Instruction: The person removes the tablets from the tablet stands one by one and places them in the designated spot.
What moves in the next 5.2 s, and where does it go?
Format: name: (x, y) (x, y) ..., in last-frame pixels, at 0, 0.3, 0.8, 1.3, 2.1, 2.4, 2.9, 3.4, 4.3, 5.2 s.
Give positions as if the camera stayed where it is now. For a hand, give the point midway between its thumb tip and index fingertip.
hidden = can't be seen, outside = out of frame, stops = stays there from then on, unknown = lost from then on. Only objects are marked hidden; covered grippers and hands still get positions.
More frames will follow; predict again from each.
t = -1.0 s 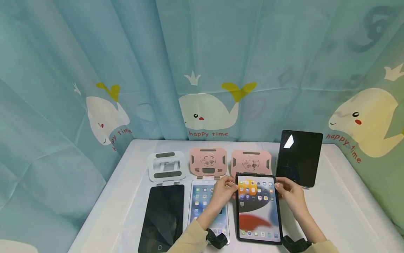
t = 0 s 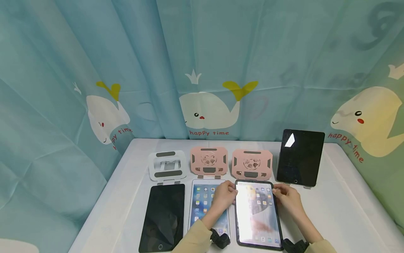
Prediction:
left hand: (237, 190) (236, 191) (234, 196) (235, 199) (243, 193) (251, 183) (260, 175) (269, 166) (277, 142) (285, 138)
right hand: (275, 190) (274, 191) (274, 191) (272, 193) (278, 193) (285, 190) (303, 179) (316, 169) (328, 148) (325, 143)

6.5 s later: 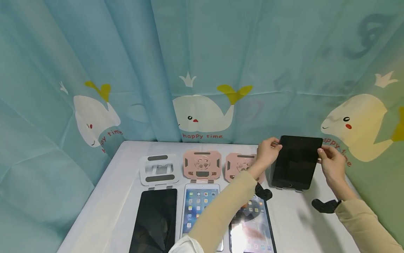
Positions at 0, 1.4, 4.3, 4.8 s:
black tablet with dark screen: (297, 163) (304, 195) (304, 225) (304, 225)
left hand: (283, 144) (285, 174) unknown
right hand: (320, 148) (324, 176) (319, 202) (317, 201)

